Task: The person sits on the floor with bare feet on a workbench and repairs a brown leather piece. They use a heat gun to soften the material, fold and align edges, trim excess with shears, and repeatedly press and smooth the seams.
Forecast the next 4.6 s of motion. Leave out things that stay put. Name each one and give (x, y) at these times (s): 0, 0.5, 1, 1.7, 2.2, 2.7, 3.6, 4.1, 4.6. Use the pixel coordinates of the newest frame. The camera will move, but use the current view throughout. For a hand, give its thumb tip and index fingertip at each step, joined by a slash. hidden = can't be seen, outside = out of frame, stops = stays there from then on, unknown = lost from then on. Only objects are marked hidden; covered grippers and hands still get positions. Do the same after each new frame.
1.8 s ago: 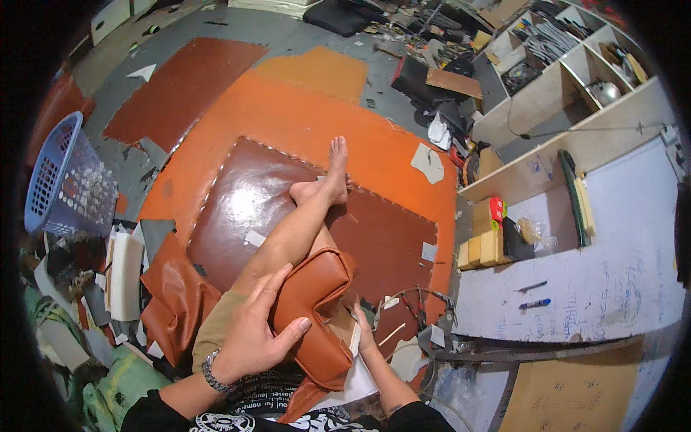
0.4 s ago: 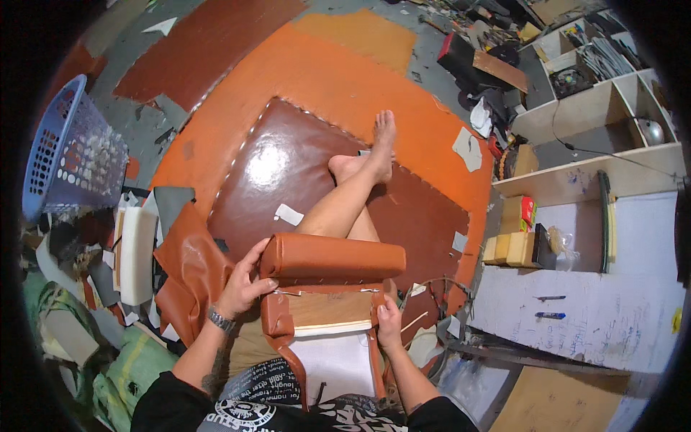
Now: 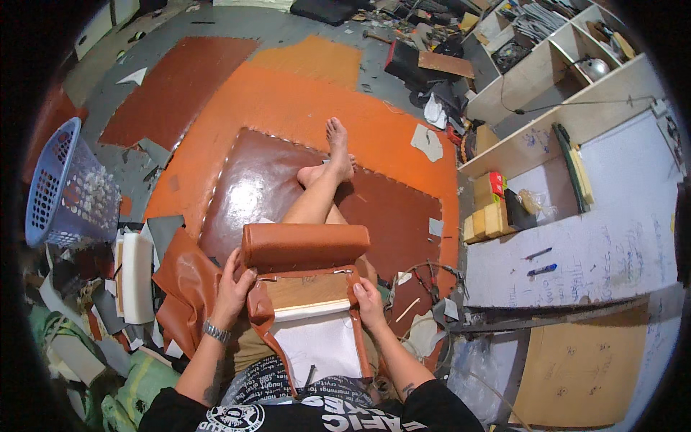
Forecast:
brown leather-covered L-shaped cushion: (306, 283) (310, 284) (323, 284) (328, 249) (322, 271) (304, 301) (332, 299) (340, 296) (342, 295)
left hand: (253, 271)/(240, 248) (245, 321)/(256, 296) (259, 258)/(262, 251) (265, 241)/(264, 247) (255, 271)/(257, 275) (255, 339)/(257, 331) (337, 301)/(353, 267) (335, 294)/(349, 260) (343, 289)/(362, 255)
right hand: (354, 285)/(349, 277) (360, 328)/(366, 309) (371, 290)/(371, 274) (378, 252)/(392, 271) (375, 282)/(379, 297) (355, 333)/(350, 327) (367, 336)/(361, 327) (358, 312)/(363, 298) (355, 299)/(364, 267)

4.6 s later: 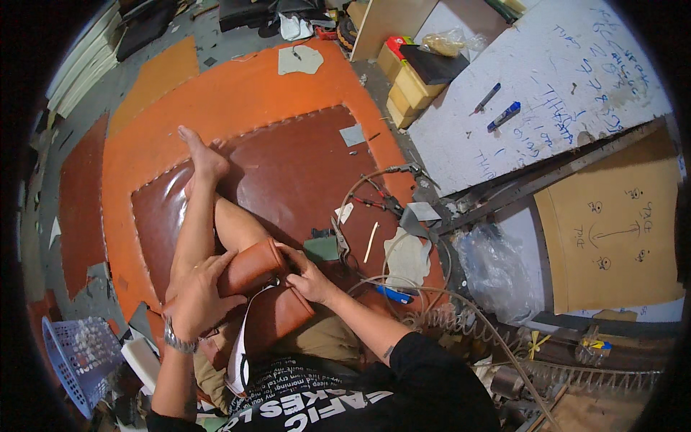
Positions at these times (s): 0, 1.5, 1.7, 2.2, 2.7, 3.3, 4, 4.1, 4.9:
brown leather-covered L-shaped cushion: (257, 295) (243, 300) (243, 300) (241, 299) (235, 296) (254, 300) (254, 303) (258, 311) (243, 338)
left hand: (239, 299)/(233, 254) (300, 337)/(286, 295) (300, 337)/(287, 297) (265, 320)/(256, 306) (283, 333)/(281, 314) (270, 308)/(268, 271) (317, 305)/(312, 267) (329, 314)/(320, 275) (309, 328)/(264, 283)
right hand: (289, 279)/(276, 243) (306, 276)/(303, 270) (305, 280)/(299, 272) (300, 281)/(296, 279) (237, 370)/(226, 361) (292, 301)/(286, 287) (319, 284)/(314, 263) (324, 287)/(318, 264) (323, 300)/(315, 294)

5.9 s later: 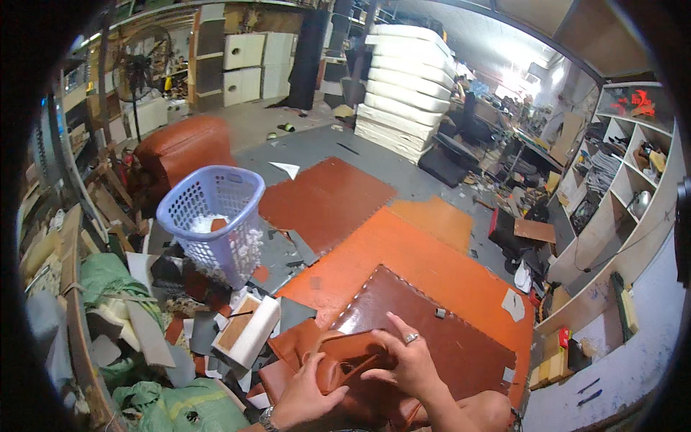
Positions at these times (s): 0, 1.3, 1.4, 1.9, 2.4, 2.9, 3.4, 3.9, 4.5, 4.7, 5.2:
brown leather-covered L-shaped cushion: (351, 373) (341, 349) (347, 346) (350, 350) (346, 352) (336, 354) (336, 357) (344, 357) (356, 372) (369, 381) (343, 369)
left hand: (347, 394)/(320, 356) (334, 349)/(302, 327) (344, 344)/(311, 324) (343, 348)/(319, 317) (327, 356)/(300, 323) (312, 351)/(285, 327) (311, 365)/(289, 320) (318, 363)/(301, 314) (316, 353)/(310, 336) (328, 359)/(325, 338) (299, 332)/(295, 336)
right hand: (367, 376)/(378, 338) (332, 350)/(348, 322) (349, 347)/(360, 333) (373, 354)/(382, 354) (340, 375)/(340, 369) (312, 375)/(315, 372) (361, 365)/(350, 360) outside outside outside outside

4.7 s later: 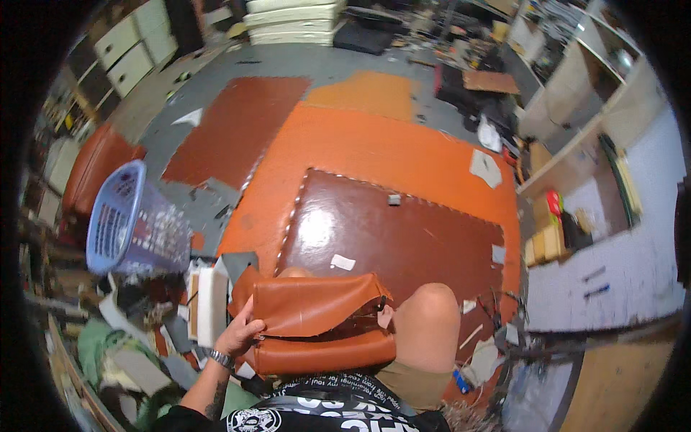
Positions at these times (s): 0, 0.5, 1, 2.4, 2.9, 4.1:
brown leather-covered L-shaped cushion: (320, 324) (302, 308) (288, 340) (404, 352) (428, 383) (429, 380)
yellow and black pneumatic staple gun: hidden hidden (434, 387) hidden (469, 323) (469, 323)
left hand: (260, 322)/(259, 291) (239, 293)/(239, 297) (243, 322)/(235, 318) (321, 383)/(330, 350) (446, 359)/(438, 373) (420, 411)/(412, 406)
right hand: (401, 373)/(403, 371) (399, 392)/(402, 389) (424, 364)/(424, 358) (459, 322)/(449, 311) (445, 388)/(452, 374) (416, 412)/(429, 410)

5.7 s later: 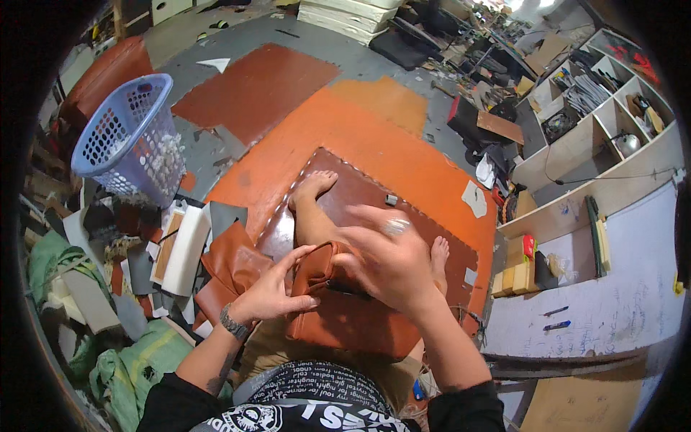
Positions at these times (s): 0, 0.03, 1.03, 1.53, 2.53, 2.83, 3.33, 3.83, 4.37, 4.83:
brown leather-covered L-shaped cushion: (345, 305) (347, 301) (360, 273) (351, 273) (381, 287) (382, 284) (382, 285) (382, 285) (386, 289) (386, 292)
left hand: (315, 304)/(313, 248) (315, 305)/(313, 248) (306, 260)/(314, 243) (290, 265)/(289, 238) (301, 276)/(298, 263) outside (302, 273)/(302, 269) (314, 269)/(312, 265) (317, 288)/(320, 281) (310, 292)/(314, 286)
right hand: (338, 273)/(344, 253) (353, 266)/(366, 242) (335, 319)/(364, 256) (304, 322)/(306, 280) (346, 318)/(349, 295) (347, 317)/(350, 295) (347, 315)/(350, 293) (348, 315)/(352, 294) (388, 313)/(404, 295) (401, 323)/(414, 299)

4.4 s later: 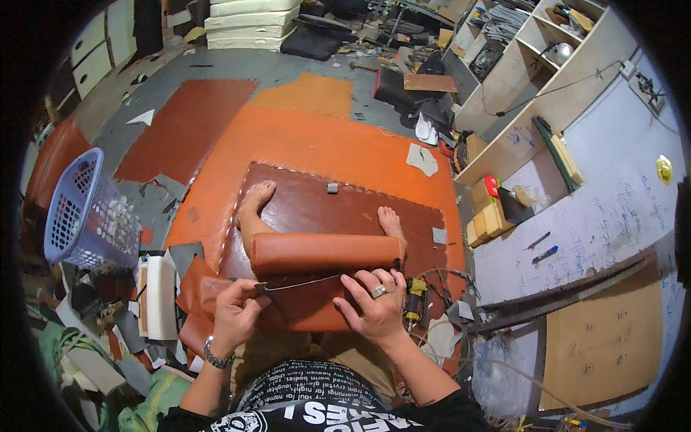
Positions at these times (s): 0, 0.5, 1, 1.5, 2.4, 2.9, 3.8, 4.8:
left hand: (262, 297)/(262, 290) (254, 302)/(257, 295) (275, 329)/(272, 307) (276, 308)/(272, 295) (275, 286)/(275, 271) (287, 317)/(283, 295) (323, 328)/(319, 289) (271, 299)/(273, 290)
right hand: (338, 301)/(345, 280) (351, 307)/(353, 280) (349, 315)/(351, 302) (350, 296)/(353, 288) (341, 282)/(348, 276) (341, 279)/(347, 276) (325, 307)/(323, 283) (329, 305)/(323, 289)

